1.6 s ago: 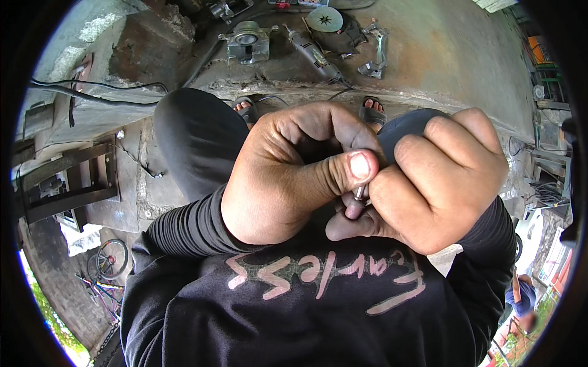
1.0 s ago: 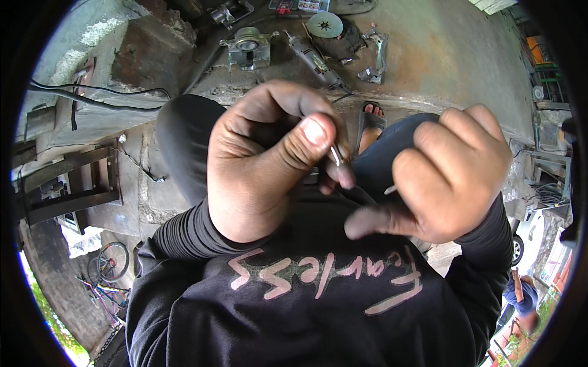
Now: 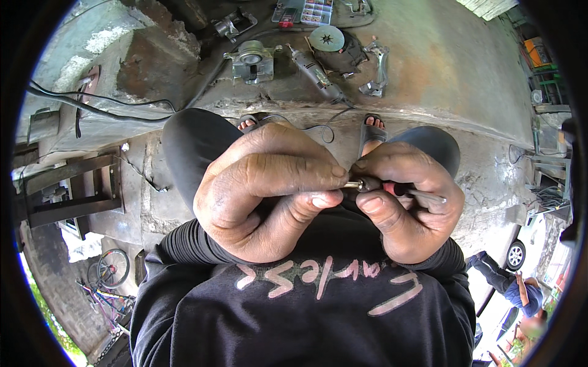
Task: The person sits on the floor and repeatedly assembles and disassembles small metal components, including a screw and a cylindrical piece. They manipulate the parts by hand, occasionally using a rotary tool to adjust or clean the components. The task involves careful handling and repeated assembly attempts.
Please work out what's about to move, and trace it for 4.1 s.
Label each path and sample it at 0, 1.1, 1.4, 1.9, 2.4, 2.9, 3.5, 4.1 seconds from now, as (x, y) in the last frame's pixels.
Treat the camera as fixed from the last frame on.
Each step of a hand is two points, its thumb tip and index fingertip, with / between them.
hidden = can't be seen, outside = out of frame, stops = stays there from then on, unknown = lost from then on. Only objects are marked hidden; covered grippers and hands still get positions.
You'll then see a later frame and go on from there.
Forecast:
small sanding drum bit on metal shank: (359, 184) (361, 176) (363, 163) (372, 195) (378, 194) (369, 176) (352, 162) (350, 165)
small red-handled screwdriver: (407, 191) (414, 201) (420, 198) (428, 194) (420, 196) (418, 184) (388, 166) (378, 169)
left hand: (339, 199)/(332, 178) (352, 179)/(337, 169) (357, 189)/(333, 141) (344, 210)/(338, 195) (345, 201)/(343, 198) (350, 177)/(348, 166) (328, 162)/(327, 159) (331, 168)/(327, 163)
right hand: (351, 201)/(364, 170) (348, 192)/(366, 163) (365, 175)/(381, 151) (380, 203)/(377, 176) (379, 203)/(379, 177) (373, 190)/(380, 160) (416, 174)/(398, 146) (408, 184)/(394, 155)

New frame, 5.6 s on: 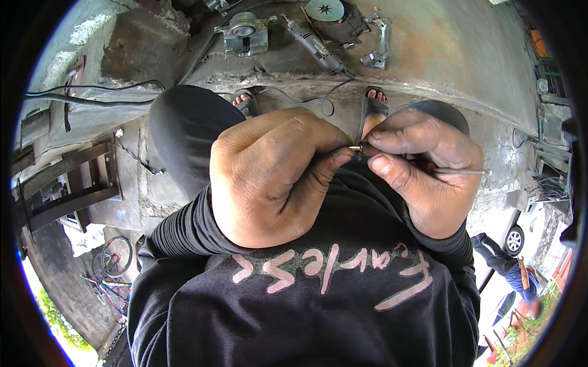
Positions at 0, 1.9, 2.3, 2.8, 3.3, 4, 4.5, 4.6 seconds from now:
small sanding drum bit on metal shank: (360, 149) (429, 118) (410, 108) (418, 111) (423, 113) (425, 110) (417, 98) (413, 97)
small red-handled screwdriver: (441, 170) hidden hidden (440, 134) (441, 136) (448, 130) (447, 110) (443, 109)
left hand: (341, 153)/(336, 145) (413, 118)/(419, 111) (395, 113)/(405, 102) (406, 114)/(418, 96) (416, 118)/(423, 105) (414, 108)/(422, 100) (414, 100)/(416, 93) (411, 100)/(413, 93)
right hand: (369, 164)/(376, 144) (425, 125)/(431, 114) (406, 111)/(414, 101) (410, 113)/(420, 105) (413, 114)/(424, 110) (416, 114)/(426, 108) (433, 113)/(433, 101) (433, 116)/(428, 104)

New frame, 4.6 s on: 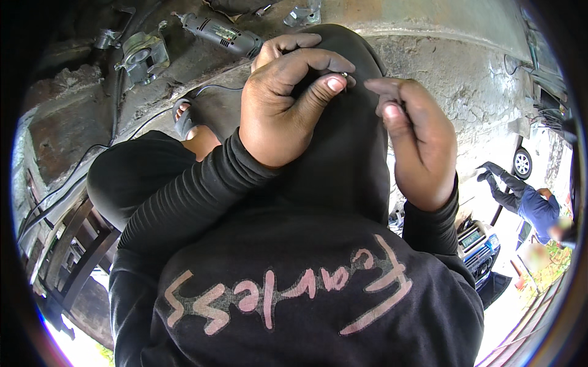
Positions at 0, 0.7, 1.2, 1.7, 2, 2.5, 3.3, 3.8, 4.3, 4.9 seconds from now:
small sanding drum bit on metal shank: (346, 78) (350, 80) (352, 87) (354, 88) (351, 88) (345, 85) (158, 159) (88, 179) (95, 134) (237, 120)
small red-handled screwdriver: (405, 88) (361, 89) (359, 93) hidden hidden hidden (189, 217) (74, 209) (51, 159) (231, 12)
left hand: (344, 84)/(345, 72) (343, 88)/(342, 71) (348, 95)/(348, 81) (345, 92)/(347, 83) (345, 95)/(346, 85) (336, 86)/(337, 82) (124, 161)/(167, 105) (77, 187)/(91, 147) (85, 148)/(90, 122) (238, 135)/(243, 121)
right hand: (388, 104)/(377, 82) (373, 108)/(365, 85) (383, 120)/(366, 91) (395, 118)/(371, 95) (393, 117)/(369, 94) (387, 109)/(365, 92) (278, 176)/(249, 114) (148, 165)/(132, 122) (109, 136)/(93, 111) (244, 17)/(238, 10)

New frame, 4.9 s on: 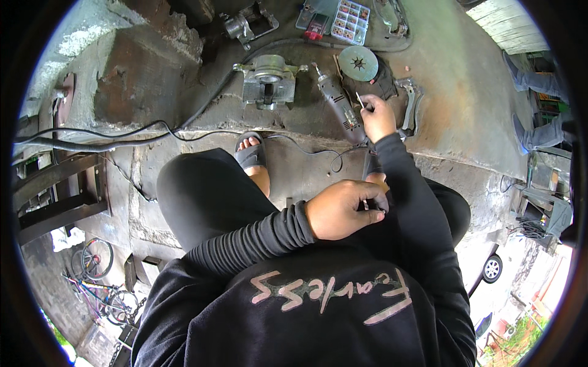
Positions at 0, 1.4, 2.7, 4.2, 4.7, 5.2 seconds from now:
small sanding drum bit on metal shank: (382, 208) (365, 158) (362, 147) (372, 145) (362, 156) (376, 167)
small red-handled screwdriver: (362, 104) (353, 86) stops
left hand: (381, 218)/(385, 210) (361, 148)/(363, 146) (361, 135)/(362, 133) (367, 138)/(367, 136) (356, 156)/(362, 147) (373, 178)/(375, 162)
right hand: (363, 110)/(360, 100) (372, 160)/(373, 149) (354, 161)/(365, 128) (361, 159)/(372, 127) (349, 180)/(366, 139) (359, 191)/(378, 157)

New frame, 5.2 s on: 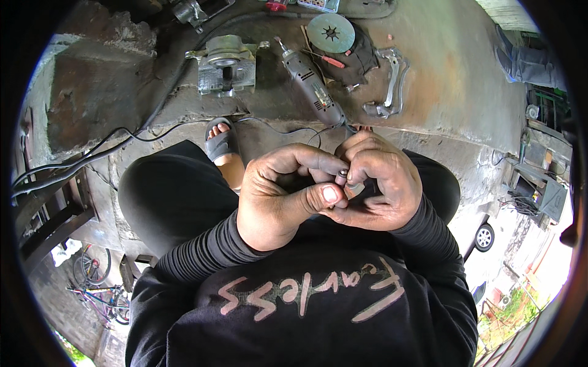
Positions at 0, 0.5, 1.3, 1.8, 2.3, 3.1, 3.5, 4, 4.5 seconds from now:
small sanding drum bit on metal shank: (342, 177) (339, 179) (338, 159) (344, 158) (339, 157) (342, 170) stops
left hand: (336, 196)/(341, 170) (330, 195)/(334, 167) (335, 172)/(334, 150) (333, 168)/(322, 149) (321, 160)/(318, 150) (325, 169)/(321, 166) (320, 175)/(326, 168) (314, 177)/(326, 171) (309, 179)/(325, 171)
right hand: (324, 203)/(342, 169) (324, 203)/(338, 166) (341, 183)/(348, 141) (362, 166)/(361, 150) (348, 169)/(348, 151) (343, 179)/(350, 163) (340, 178)/(348, 163) (334, 182)/(346, 168) (332, 185)/(345, 167)

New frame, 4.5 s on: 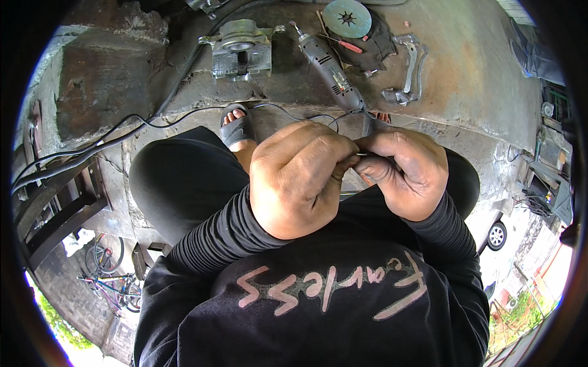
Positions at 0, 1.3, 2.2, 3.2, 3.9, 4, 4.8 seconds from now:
small sanding drum bit on metal shank: (361, 154) (359, 159) (366, 141) (388, 249) (398, 277) (398, 277) hidden
left hand: (329, 160)/(346, 150) (335, 159)/(349, 153) (350, 143)/(342, 110) (411, 203)/(423, 221) (397, 279)/(411, 270) (397, 280)/(410, 270) (395, 264)/(399, 260)
right hand: (353, 166)/(367, 148) (361, 170)/(368, 154) (367, 157)/(378, 134) (391, 256)/(402, 250) (398, 285)/(404, 281) (398, 284)/(404, 280) (389, 266)/(392, 261)

